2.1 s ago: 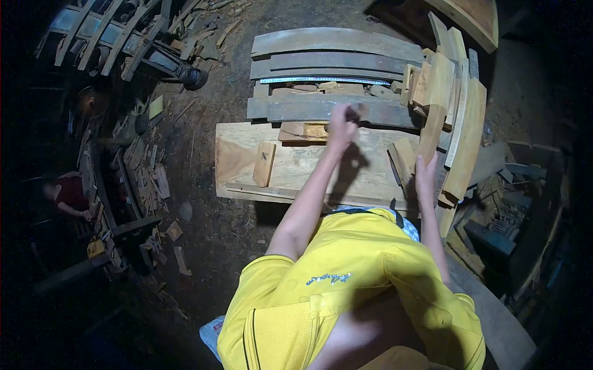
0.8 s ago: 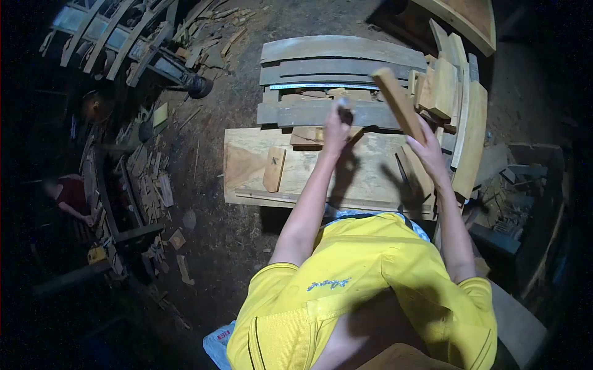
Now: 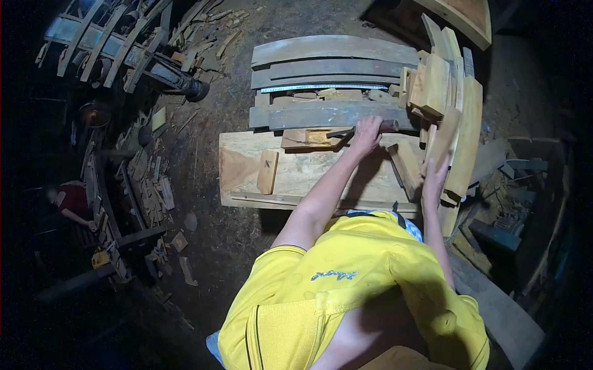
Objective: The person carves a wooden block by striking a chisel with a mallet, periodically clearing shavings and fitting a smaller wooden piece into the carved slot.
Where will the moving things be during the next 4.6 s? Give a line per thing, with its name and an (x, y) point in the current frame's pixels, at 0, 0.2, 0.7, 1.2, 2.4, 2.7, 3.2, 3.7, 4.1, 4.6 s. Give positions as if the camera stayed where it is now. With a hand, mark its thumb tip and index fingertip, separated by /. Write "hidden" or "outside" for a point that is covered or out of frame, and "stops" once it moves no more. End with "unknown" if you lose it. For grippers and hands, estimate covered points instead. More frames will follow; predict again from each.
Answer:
chisel with dark wooden handle: (363, 129) (357, 130) (286, 138) (281, 153) (341, 115) (370, 129) (362, 129) (285, 136) (284, 152) (294, 148)
rectangular wooden mallet stick: (441, 143) (391, 146) (350, 105) (180, 178) (395, 85) (476, 149) (407, 144) (387, 94) (196, 165) (254, 164)
left hand: (379, 134)/(380, 121) (378, 133)/(379, 119) (286, 134)/(282, 134) (269, 153)/(268, 151) (346, 119)/(342, 108) (387, 135)/(386, 122) (383, 134)/(384, 121) (282, 127)/(278, 127) (270, 150)/(272, 148) (286, 147)/(282, 145)
right hand: (426, 161)/(436, 152) (395, 168)/(404, 148) (374, 132)/(371, 101) (211, 155)/(182, 158) (394, 118)/(405, 95) (459, 158)/(472, 157) (404, 165)/(416, 150) (393, 121)/(400, 97) (215, 152)/(204, 149) (257, 148)/(252, 152)

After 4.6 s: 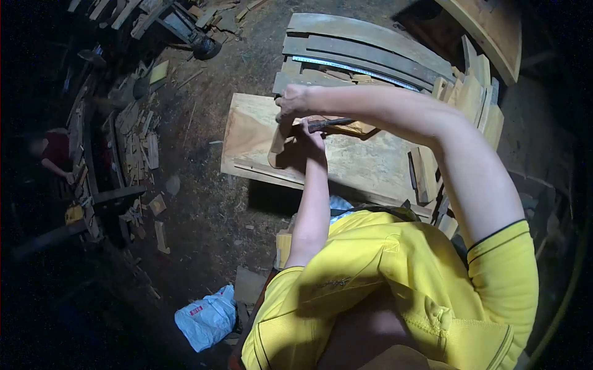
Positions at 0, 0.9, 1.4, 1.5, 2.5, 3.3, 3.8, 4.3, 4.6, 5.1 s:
chisel with dark wooden handle: (320, 125) (405, 129) (400, 125) (398, 122) (316, 125) (406, 118) (402, 115) (333, 113) (332, 126) (346, 128)
rectangular wooden mallet stick: (282, 131) (501, 180) (434, 151) (446, 148) (254, 130) (487, 157) (441, 142) (444, 131) (390, 147) (407, 139)
left hand: (311, 122)/(307, 119) (417, 138)/(423, 126) (414, 135)/(420, 122) (407, 131)/(413, 119) (305, 119)/(305, 120) (412, 127)/(416, 113) (411, 122)/(411, 111) (342, 108)/(337, 107) (343, 122)/(334, 119) (361, 126)/(350, 119)
right hand: (290, 114)/(282, 118) (481, 186)/(492, 187) (425, 174)/(440, 164) (436, 169)/(449, 159) (260, 117)/(256, 113) (474, 179)/(484, 169) (435, 174)/(445, 157) (430, 153)/(433, 144) (398, 171)/(405, 149) (405, 167)/(408, 153)

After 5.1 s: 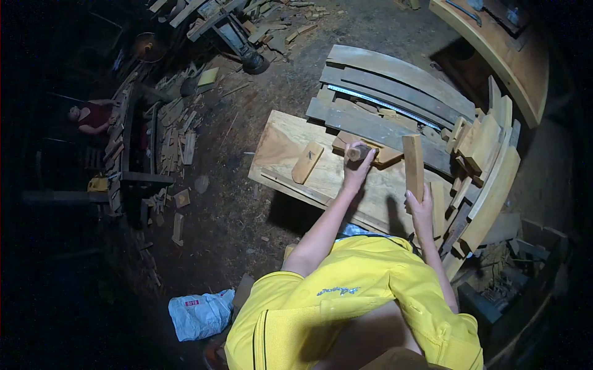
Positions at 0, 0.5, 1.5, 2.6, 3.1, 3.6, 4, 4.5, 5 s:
chisel with dark wooden handle: (359, 153) (361, 150) (352, 136) (341, 147) (414, 151) (414, 161) (402, 148) (335, 138) (339, 143)
rectangular wooden mallet stick: (413, 169) (417, 171) (387, 157) (338, 131) (477, 217) (460, 206) (460, 199) (329, 80) (290, 120)
left hand: (373, 152)/(364, 145) (377, 152)/(369, 146) (366, 138)/(360, 132) (344, 138)/(344, 139) (424, 160)/(426, 146) (422, 171)/(427, 162) (410, 156)/(413, 144) (328, 125)/(327, 127) (329, 132)/(333, 132)
right hand: (408, 194)/(414, 183) (410, 194)/(416, 184) (384, 179)/(391, 171) (371, 138)/(355, 123) (461, 226)/(473, 227) (442, 215)/(458, 216) (440, 209)/(457, 207) (366, 105)/(351, 76) (307, 113)/(302, 110)

